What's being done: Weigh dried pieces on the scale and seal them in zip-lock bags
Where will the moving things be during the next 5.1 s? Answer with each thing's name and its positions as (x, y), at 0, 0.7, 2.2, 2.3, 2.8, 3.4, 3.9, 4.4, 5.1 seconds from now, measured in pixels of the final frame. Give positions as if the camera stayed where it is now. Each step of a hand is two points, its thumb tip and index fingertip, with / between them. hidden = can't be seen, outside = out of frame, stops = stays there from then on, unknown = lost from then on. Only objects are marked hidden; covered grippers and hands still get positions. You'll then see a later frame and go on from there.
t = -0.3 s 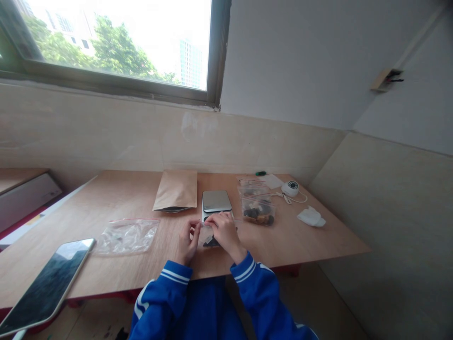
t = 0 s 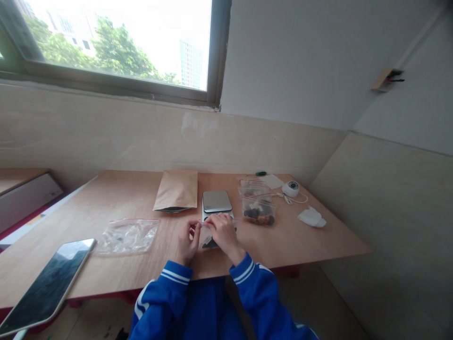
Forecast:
filled clear zip-lock bag: (211, 237) (211, 234) (226, 227) (235, 223) (263, 225) stops
empty clear zip-lock bag: (127, 236) (127, 236) (127, 236) (127, 236) (127, 236) (127, 236) (124, 236) (147, 228) (195, 240)
left hand: (199, 226)/(200, 226) (199, 225)/(200, 225) (184, 221)/(193, 226) (183, 220)/(191, 226) (185, 221)/(193, 228) (187, 221)/(194, 229) (169, 224)/(156, 215) (167, 229)/(168, 224) (186, 234)/(194, 234)
right hand: (206, 222)/(205, 226) (209, 224)/(209, 225) (243, 217)/(238, 220) (251, 215)/(247, 218) (272, 212)/(275, 203) (263, 218)/(265, 210) (267, 221)/(266, 216) (261, 223)/(256, 220) (206, 229)/(203, 223)

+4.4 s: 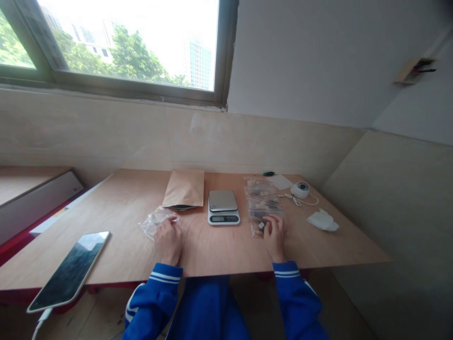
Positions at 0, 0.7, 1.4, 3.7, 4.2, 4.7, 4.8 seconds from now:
empty clear zip-lock bag: (156, 224) (200, 238) (227, 253) (223, 253) stops
brown kraft paper pouch: (185, 189) (185, 189) (186, 188) (198, 214) (199, 214) (204, 216) (204, 216)
left hand: (174, 225)/(175, 221) (192, 231)/(199, 232) (179, 205)/(180, 200) (182, 229)/(192, 218) (188, 231)/(187, 213) (183, 232)/(191, 217) (184, 232)/(192, 218)
right hand: (267, 224)/(262, 220) (211, 227)/(208, 221) (242, 241)/(238, 231) unknown

